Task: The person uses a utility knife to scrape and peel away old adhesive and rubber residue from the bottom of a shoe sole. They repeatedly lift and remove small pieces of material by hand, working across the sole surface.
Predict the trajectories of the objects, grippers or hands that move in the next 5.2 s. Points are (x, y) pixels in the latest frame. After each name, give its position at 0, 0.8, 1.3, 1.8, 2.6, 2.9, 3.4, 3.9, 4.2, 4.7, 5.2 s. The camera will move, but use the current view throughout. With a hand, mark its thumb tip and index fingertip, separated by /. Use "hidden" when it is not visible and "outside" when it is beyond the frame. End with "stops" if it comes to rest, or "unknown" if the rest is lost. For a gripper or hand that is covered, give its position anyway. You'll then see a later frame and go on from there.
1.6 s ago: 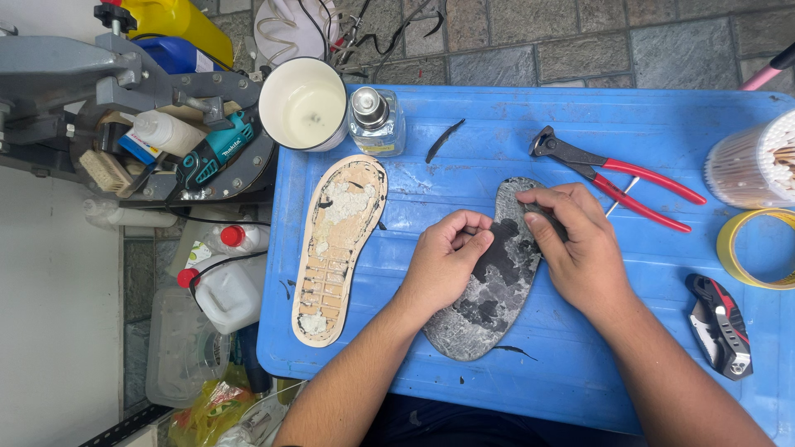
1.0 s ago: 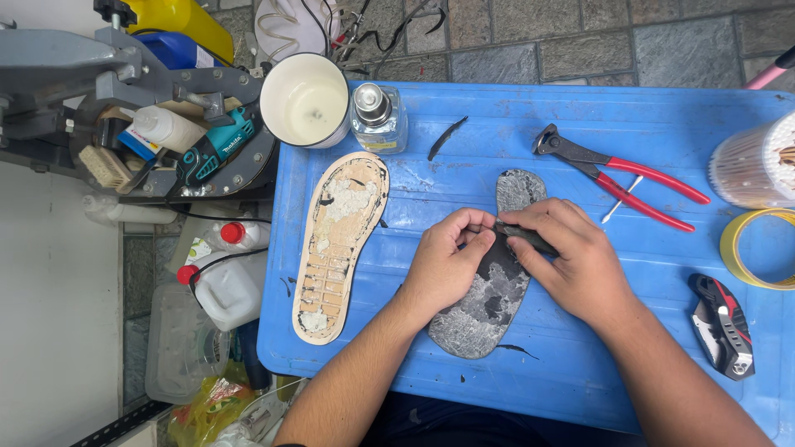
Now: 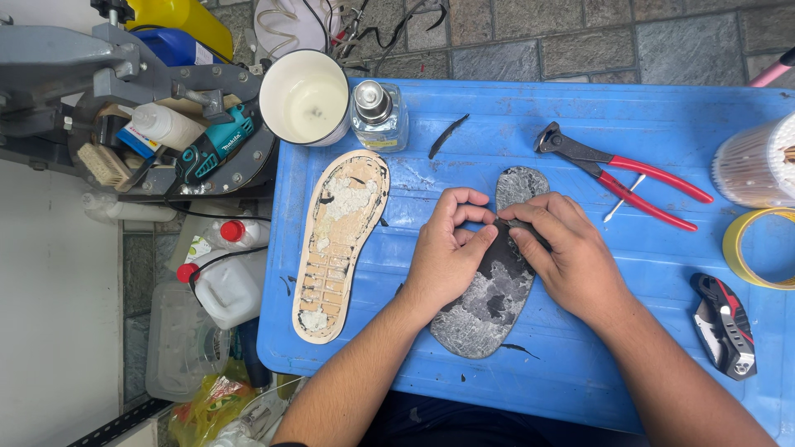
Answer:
dark gray and black shoe sole: (498, 264) (499, 257) (515, 259) (515, 275) (527, 275) (527, 277) (529, 280) (533, 277) (534, 272) (517, 267) (513, 293)
slim gray utility knife: (547, 242) (593, 224) (634, 255) stops
left hand: (494, 229)/(483, 200) (484, 225)/(485, 198) (495, 226)/(498, 210) (492, 237)/(483, 234) (498, 242)/(494, 231) (497, 242)/(488, 238) (494, 241)/(489, 231) (477, 214)/(463, 226) (509, 241)/(494, 220) (493, 229)/(495, 208) (520, 254)/(512, 241)
right hand: (512, 236)/(505, 214) (578, 216)/(586, 197) (525, 238)/(537, 200) (515, 249)/(529, 191) (516, 247)/(545, 171) (515, 248)/(546, 172) (512, 252)/(536, 172) (519, 248)/(550, 164) (524, 244)/(557, 161) (550, 225)/(553, 179) (538, 244)/(532, 194)

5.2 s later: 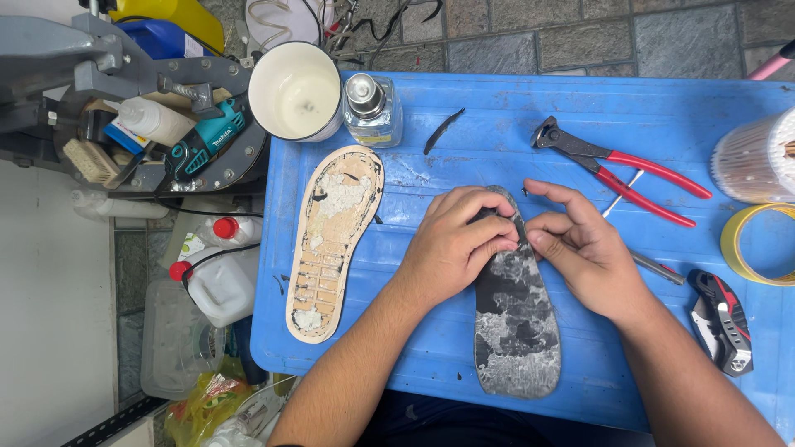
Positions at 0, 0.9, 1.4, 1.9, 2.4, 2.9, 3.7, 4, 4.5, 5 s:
dark gray and black shoe sole: (509, 288) (531, 286) (529, 280) (527, 274) (518, 274) (519, 274) (512, 283) (513, 288) (526, 292) (514, 280)
left hand: (517, 249)/(509, 236) (522, 254)/(523, 246) (513, 246)/(516, 226) (505, 229)/(503, 225) (490, 213)/(495, 183) (495, 228)/(498, 191) (494, 230)/(496, 189) (496, 218)/(496, 190) (501, 252)/(497, 223) (480, 206)/(478, 194)
right hand: (534, 239)/(528, 189) (526, 225)/(535, 193) (532, 214)/(531, 190) (539, 230)/(530, 187) (522, 253)/(515, 233) (525, 237)/(522, 229) (522, 234)/(526, 218) (511, 238)/(520, 235) (518, 238)/(527, 230) (552, 210)/(557, 224)

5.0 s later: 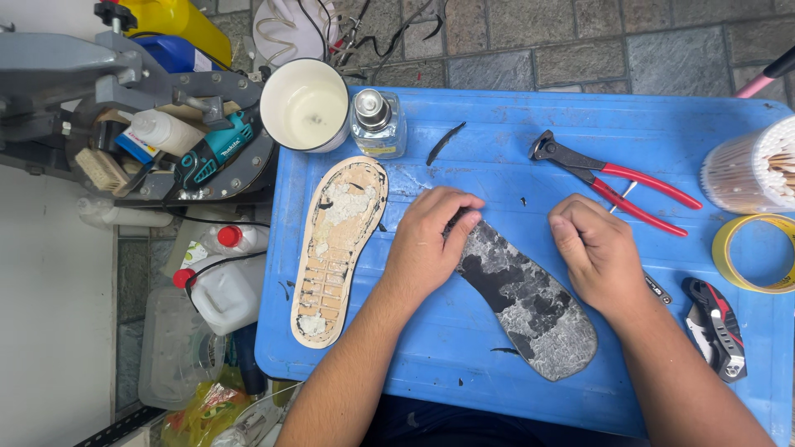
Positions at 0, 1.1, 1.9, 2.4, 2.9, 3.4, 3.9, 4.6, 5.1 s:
dark gray and black shoe sole: (514, 288) (512, 332) (495, 277) (509, 260) (497, 257) (500, 246) (498, 251) (502, 256) (491, 214)
left hand: (481, 215)/(479, 202) (504, 327)/(520, 292) (485, 248)/(484, 236) (496, 239)/(504, 222) (504, 236)/(509, 231) (510, 232)/(508, 220) (503, 237)/(495, 228) (475, 208)/(468, 205) (454, 186)/(452, 180)
right hand: (552, 219)/(557, 234) (600, 221)/(613, 211) (555, 260)/(549, 238) (551, 237)/(560, 208) (531, 260)/(511, 247) (536, 245)/(513, 225) (529, 249)/(508, 233) (533, 245)/(507, 235) (580, 218)/(567, 173)

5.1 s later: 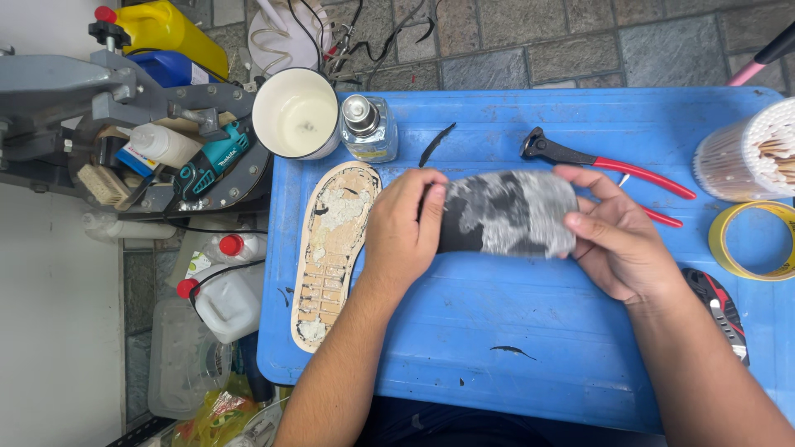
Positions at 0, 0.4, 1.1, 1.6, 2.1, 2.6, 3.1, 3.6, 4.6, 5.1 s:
dark gray and black shoe sole: (482, 214) (496, 236) (504, 261) (504, 264) (497, 269) (497, 259) (498, 261) (502, 256) (494, 260) (485, 268)
left hand: (443, 187)/(442, 182) (466, 226)/(461, 217) (504, 252)/(504, 240) (514, 258)/(508, 250) (504, 247)/(497, 242) (500, 246)/(507, 219) (510, 236)/(499, 232) (503, 231)/(492, 213) (496, 234)/(492, 222) (501, 290)/(497, 219)
right hand: (570, 214)/(557, 170) (538, 236)/(524, 216) (525, 261)/(514, 241) (529, 271)/(518, 245) (519, 280)/(502, 259) (518, 263)/(505, 243) (517, 253)/(509, 247) (519, 245)/(509, 235) (515, 250)/(508, 244) (510, 275)/(502, 239)

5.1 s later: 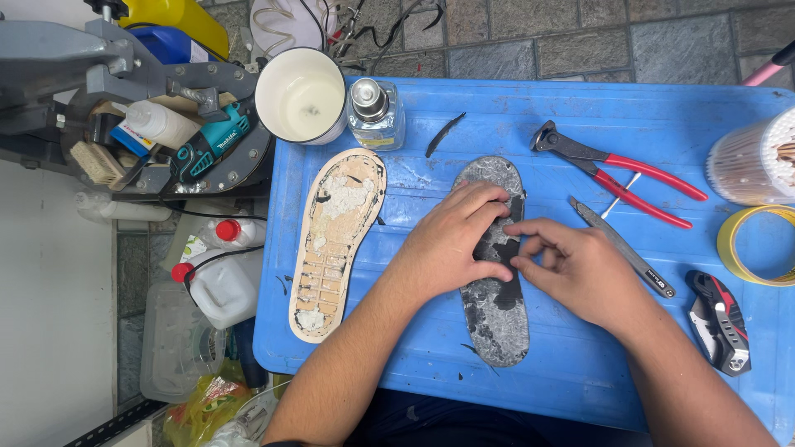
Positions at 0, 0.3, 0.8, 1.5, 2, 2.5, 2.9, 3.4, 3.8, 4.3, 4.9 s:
dark gray and black shoe sole: (492, 261) (492, 261) (488, 259) (486, 260) (484, 254) (489, 251) (487, 251) (487, 251) (497, 246) (479, 246) (472, 254)
left hand: (508, 284)/(507, 212) (508, 286)/(503, 202) (509, 282)/(508, 215) (509, 276)/(505, 207) (510, 269)/(495, 220) (499, 230)/(499, 214) (508, 222)/(498, 214) (515, 262)/(507, 201) (522, 268)/(505, 199) (498, 230)/(488, 215) (501, 265)/(480, 217)
right hand: (517, 269)/(510, 232) (515, 250)/(504, 227) (509, 255)/(510, 240) (510, 231)/(516, 225) (513, 218)/(519, 214) (511, 234)/(519, 213) (502, 236)/(509, 216) (508, 219)/(515, 211) (520, 201)/(528, 199) (508, 227)/(510, 221) (507, 244)/(512, 236)

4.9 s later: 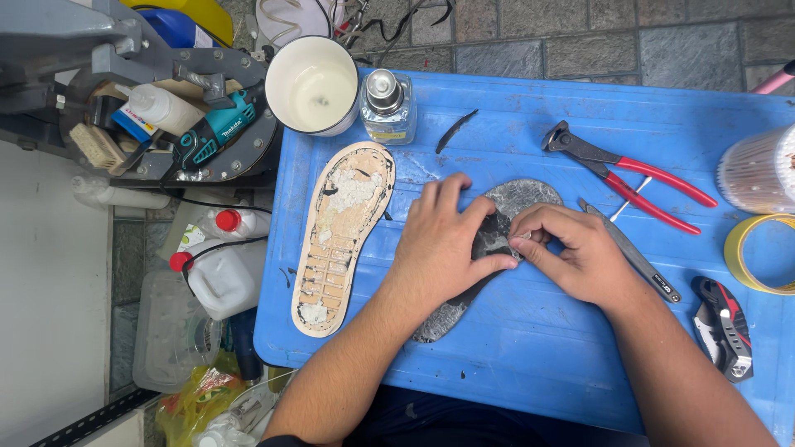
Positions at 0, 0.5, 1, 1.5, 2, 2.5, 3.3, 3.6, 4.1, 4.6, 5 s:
dark gray and black shoe sole: (478, 255) (484, 240) (486, 242) (486, 241) (490, 238) (487, 246) (514, 251) stops
left hand: (507, 266)/(488, 217) (514, 253)/(505, 240) (511, 250)/(503, 240) (509, 270)/(511, 217) (511, 261)/(515, 230) (518, 233)/(505, 223) (514, 218)/(512, 213) (513, 211)/(505, 210) (507, 205)/(506, 202) (523, 219)/(512, 192) (516, 208)/(508, 207)
right hand: (515, 246)/(520, 238) (519, 244)/(525, 242) (500, 264)/(509, 236) (511, 251)/(518, 238) (528, 225)/(533, 225) (571, 215)/(595, 224) (519, 235)/(514, 232) (514, 239)/(522, 245) (517, 241)/(528, 253) (515, 235)/(514, 226) (510, 239)/(517, 240)

